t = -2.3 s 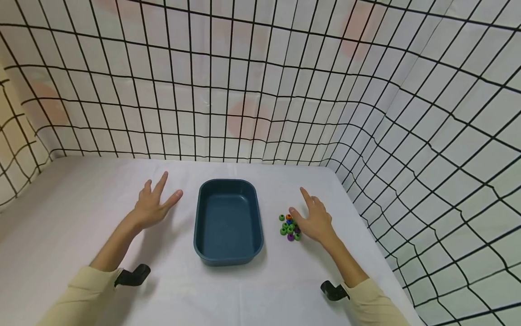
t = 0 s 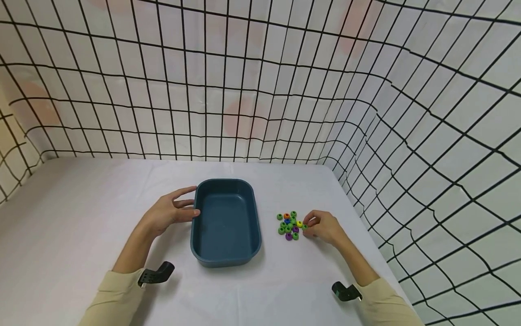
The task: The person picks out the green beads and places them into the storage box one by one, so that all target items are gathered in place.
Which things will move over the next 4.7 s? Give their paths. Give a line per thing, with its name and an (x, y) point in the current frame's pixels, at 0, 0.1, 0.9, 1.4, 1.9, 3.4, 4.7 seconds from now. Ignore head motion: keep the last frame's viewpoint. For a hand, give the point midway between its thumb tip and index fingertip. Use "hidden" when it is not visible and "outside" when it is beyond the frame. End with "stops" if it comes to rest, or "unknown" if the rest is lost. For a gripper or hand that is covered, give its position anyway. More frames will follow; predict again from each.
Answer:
green bead: (304, 226) (305, 226) (301, 216) (288, 204) (262, 190) (246, 192) (237, 257)
right hand: (307, 227) (308, 228) (303, 215) (291, 204) (266, 192) (250, 191) (250, 190)

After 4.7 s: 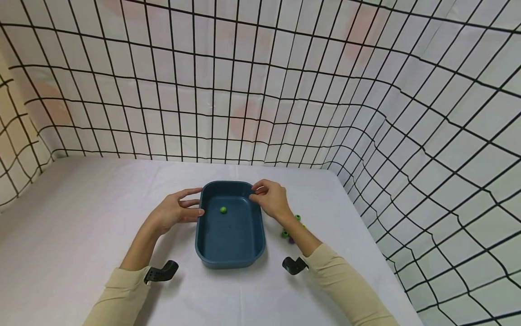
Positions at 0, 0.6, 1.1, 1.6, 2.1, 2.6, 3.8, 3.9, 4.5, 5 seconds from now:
green bead: (299, 240) (299, 240) (299, 240) (299, 240) (299, 240) (299, 239) (297, 232) (296, 229) (284, 209) (272, 198)
right hand: (255, 193) (274, 199) (291, 212) (301, 230) (302, 239) (302, 240) (302, 232) (300, 229) (288, 210) (275, 198)

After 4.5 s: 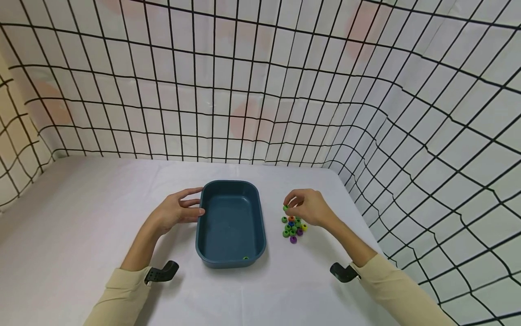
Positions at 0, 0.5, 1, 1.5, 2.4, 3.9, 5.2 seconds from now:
green bead: (285, 208) (272, 197) (259, 190) (254, 193) (253, 194) (245, 201) (245, 201)
right hand: (289, 209) (276, 197) (262, 191) (257, 193) (257, 195) (265, 196) (287, 215)

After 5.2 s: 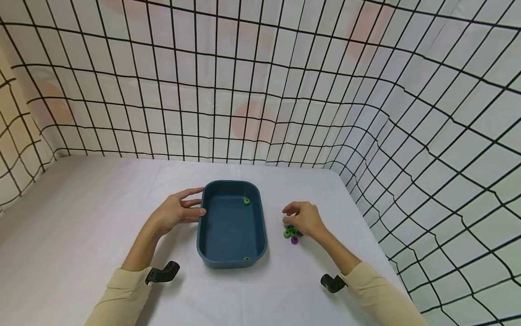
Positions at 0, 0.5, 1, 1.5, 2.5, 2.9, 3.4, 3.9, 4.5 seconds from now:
green bead: (285, 219) (285, 219) (284, 219) (284, 218) (267, 194) (256, 191) (252, 195) stops
right hand: (288, 216) (288, 218) (287, 219) (287, 218) (269, 193) (259, 193) (256, 195) stops

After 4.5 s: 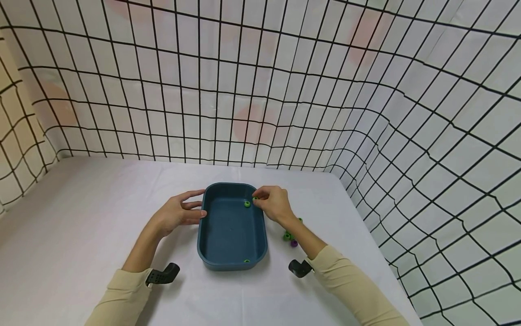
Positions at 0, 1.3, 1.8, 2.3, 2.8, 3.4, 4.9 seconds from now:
green bead: (254, 198) (221, 202) stops
right hand: (257, 198) (257, 198) (258, 197) (270, 200) (284, 211) (289, 229) (289, 238)

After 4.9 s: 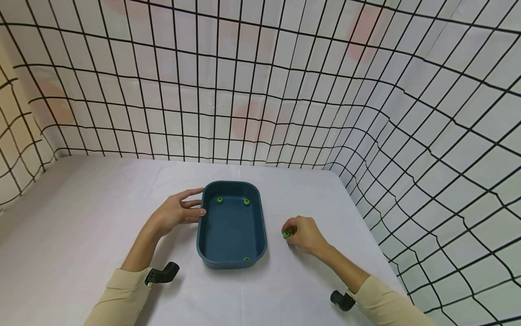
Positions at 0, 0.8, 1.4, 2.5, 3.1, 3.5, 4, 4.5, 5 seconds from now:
green bead: (286, 235) (278, 216) (267, 199) (255, 199) (255, 200) (254, 200) (230, 217) stops
right hand: (289, 237) (281, 216) (269, 199) (255, 199) (256, 199) (256, 200) (256, 199) (260, 199) (271, 203)

